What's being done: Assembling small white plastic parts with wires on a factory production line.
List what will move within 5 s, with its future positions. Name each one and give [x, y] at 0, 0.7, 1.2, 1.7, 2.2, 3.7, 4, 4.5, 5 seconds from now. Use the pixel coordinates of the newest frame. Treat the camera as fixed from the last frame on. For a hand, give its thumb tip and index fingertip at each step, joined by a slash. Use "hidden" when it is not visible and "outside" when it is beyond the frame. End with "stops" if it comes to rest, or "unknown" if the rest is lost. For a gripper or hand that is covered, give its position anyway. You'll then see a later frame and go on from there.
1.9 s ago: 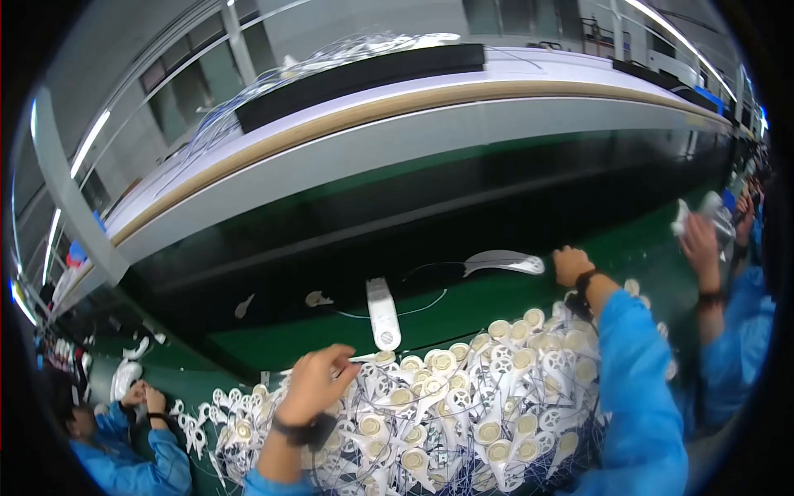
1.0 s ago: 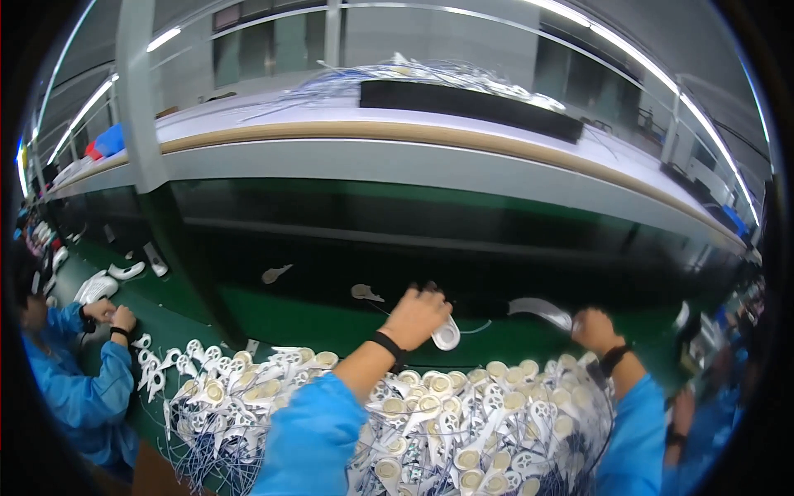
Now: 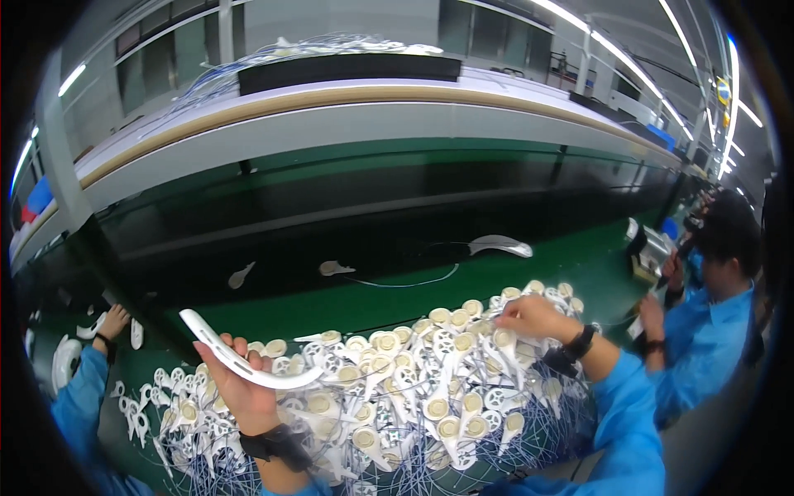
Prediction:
curved white plastic shell: [246, 366] [246, 344] [252, 336] [282, 332] [334, 347] [375, 374] stops
white wired speaker part: [333, 268] [346, 254] [345, 251] [231, 472] [256, 443] [395, 332] [392, 332] [391, 336] [386, 338]
left hand: [194, 344]/[225, 342] [253, 345]/[254, 334] [261, 337]/[262, 326] [290, 337]/[288, 323] [345, 360]/[335, 337] [380, 398]/[373, 360] [385, 400]/[374, 366] [389, 400]/[376, 364] [391, 394]/[376, 368]
right hand: [495, 328]/[507, 330] [361, 269]/[359, 259] [389, 246]/[383, 233] [487, 353]/[480, 322] [427, 381]/[419, 360] [410, 362]/[402, 339] [407, 364]/[400, 342] [412, 364]/[401, 344] [406, 366]/[398, 346]

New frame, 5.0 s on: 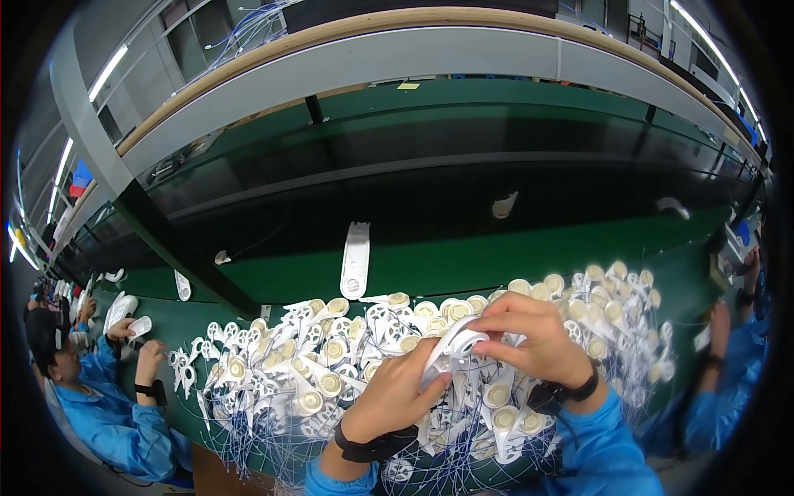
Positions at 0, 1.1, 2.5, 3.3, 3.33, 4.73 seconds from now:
curved white plastic shell: [445, 351] [461, 356] [538, 196] [665, 183] stops
curved white plastic shell: [356, 260] [356, 260] [356, 260] [356, 260] [356, 260] [394, 294]
white wired speaker part: [504, 206] [504, 206] [504, 206] [604, 196] [604, 195] [746, 358]
left hand: [454, 379]/[443, 346] [458, 382]/[452, 355] [351, 417]/[338, 304] [399, 329]/[402, 300] [409, 325]/[410, 294] [391, 283]/[399, 267]
right hand: [477, 352]/[472, 328] [467, 358]/[465, 333] [525, 193]/[523, 229] [592, 214]/[590, 203] [594, 214]/[593, 203] [668, 325]/[660, 262]

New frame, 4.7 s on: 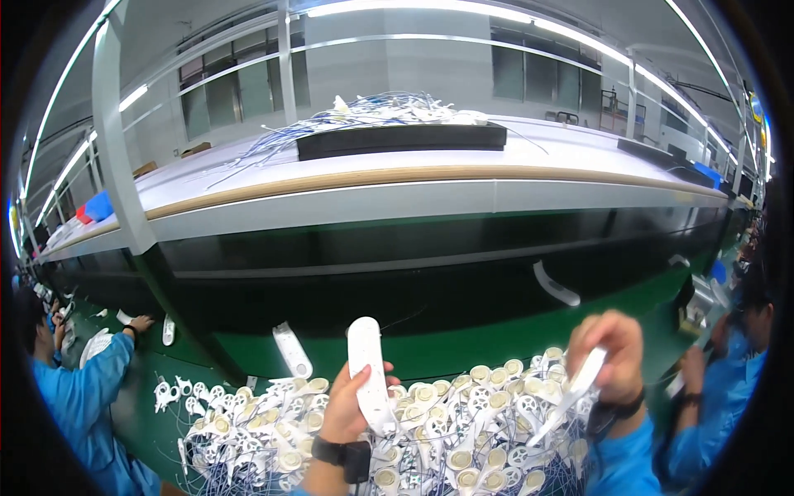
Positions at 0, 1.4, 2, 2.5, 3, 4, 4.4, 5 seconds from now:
curved white plastic shell: [368, 373] [425, 417] [426, 426] [422, 428] [421, 427] [379, 415] stops
white wired speaker part: [578, 384] [449, 390] [445, 409] [436, 414] [422, 419] [336, 410] stops
left hand: [367, 365]/[374, 354] [430, 436]/[425, 416] [434, 446]/[424, 426] [435, 444]/[420, 428] [427, 443]/[411, 421] [397, 423]/[392, 402] [397, 422]/[392, 396] [404, 422]/[395, 396]
right hand: [584, 380]/[575, 336] [447, 404]/[448, 376] [430, 427]/[432, 409] [428, 430]/[431, 423] [427, 434]/[437, 421] [392, 392]/[399, 409] [384, 397]/[398, 411] [378, 404]/[396, 417]

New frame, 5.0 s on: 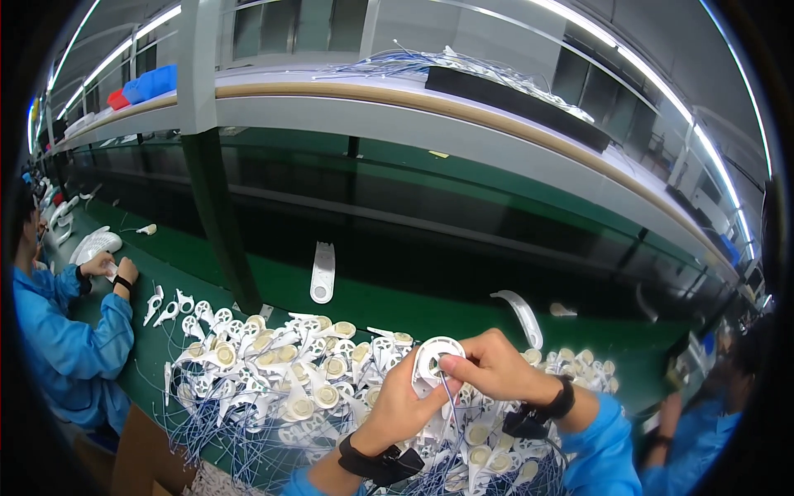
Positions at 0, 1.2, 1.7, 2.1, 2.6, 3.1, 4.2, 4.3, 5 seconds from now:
curved white plastic shell: [433, 378] [558, 303] stops
curved white plastic shell: [522, 316] [522, 316] [522, 316] [522, 316] [629, 279] [492, 381] [330, 291] [330, 293] [328, 346]
white wired speaker part: [561, 310] hidden [584, 305] [595, 314] [587, 303] [508, 341] [579, 334] [579, 335] [577, 324]
left hand: [458, 385]/[450, 356] [406, 367]/[401, 350] [414, 371]/[413, 356] [418, 380]/[420, 367] [422, 378]/[424, 366] [444, 375]/[434, 352] [350, 344]/[342, 308] [343, 342]/[332, 304] [352, 351]/[348, 341]
right hand: [439, 361]/[446, 378] [576, 324]/[576, 308] [581, 316]/[580, 311] [590, 322]/[595, 319] [585, 314]/[591, 306] [514, 353]/[505, 326] [576, 345]/[583, 320] [575, 349]/[581, 324] [589, 326]/[587, 317]

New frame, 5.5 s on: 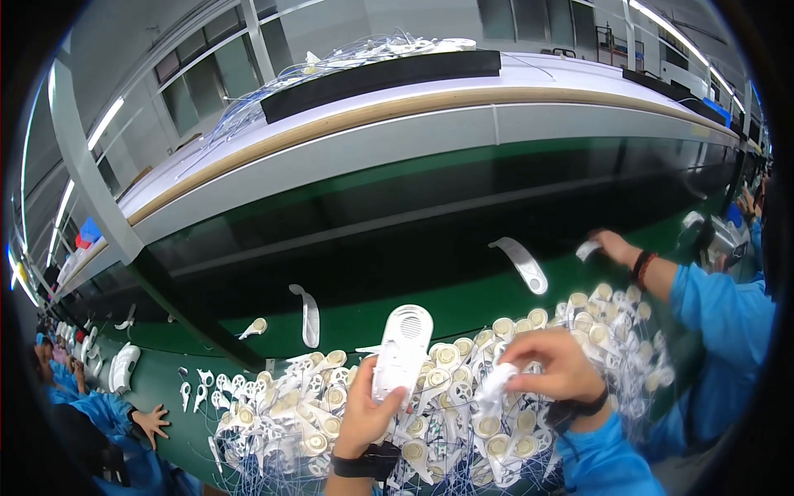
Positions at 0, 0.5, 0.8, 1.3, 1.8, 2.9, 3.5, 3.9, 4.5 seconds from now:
curved white plastic shell: [401, 355] [442, 369] [440, 369] [446, 374] [446, 389] [535, 236] [528, 240] stops
curved white plastic shell: [524, 264] [524, 264] [524, 264] [524, 264] [524, 264] [524, 264] [580, 207] [474, 342] [336, 367]
white wired speaker part: [495, 383] [466, 356] [463, 355] [469, 358] [465, 378] hidden hidden hidden hidden
white wired speaker part: [254, 327] [254, 327] [254, 327] [254, 327] [254, 327] [254, 327] [254, 327] [254, 327] [417, 307]
left hand: [399, 390]/[388, 357] [444, 399]/[431, 376] [443, 397]/[429, 374] [447, 401]/[435, 383] [455, 409]/[438, 394] [408, 398]/[377, 356] [415, 401]/[395, 367] [385, 372]/[426, 366] [348, 375]/[353, 359]
right hand: [510, 390]/[501, 361] [481, 360]/[480, 345] [478, 359]/[480, 346] [465, 366]/[469, 332] [455, 391]/[458, 365] [557, 247]/[559, 269] [608, 239]/[608, 232] [552, 320]/[537, 323] [437, 314]/[422, 300]

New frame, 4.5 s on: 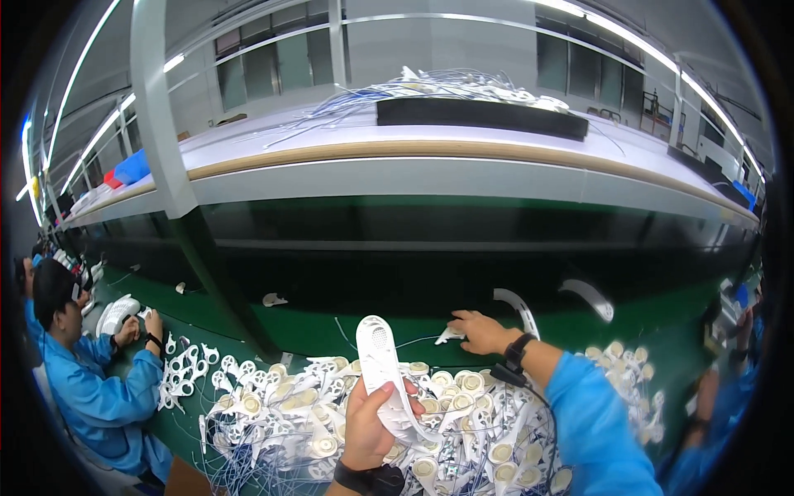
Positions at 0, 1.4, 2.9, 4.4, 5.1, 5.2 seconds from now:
curved white plastic shell: [385, 373] [404, 394] [413, 400] [573, 265] stops
curved white plastic shell: [520, 308] [520, 308] [520, 308] [628, 281] [443, 401] [435, 393]
white wired speaker part: [452, 332] [458, 389] [450, 378] hidden hidden hidden
white wired speaker part: [273, 299] [273, 299] [273, 299] [273, 299] [459, 307] [470, 307]
left hand: [387, 384]/[393, 369] [425, 408]/[422, 378] [448, 415]/[439, 398] [410, 404]/[404, 384] [436, 408]/[445, 396] [432, 402]/[438, 387]
right hand: [463, 343]/[451, 328] [491, 382]/[473, 364] [450, 384]/[449, 364] [633, 306]/[634, 301] [477, 337]/[472, 340] [466, 309]/[464, 310]

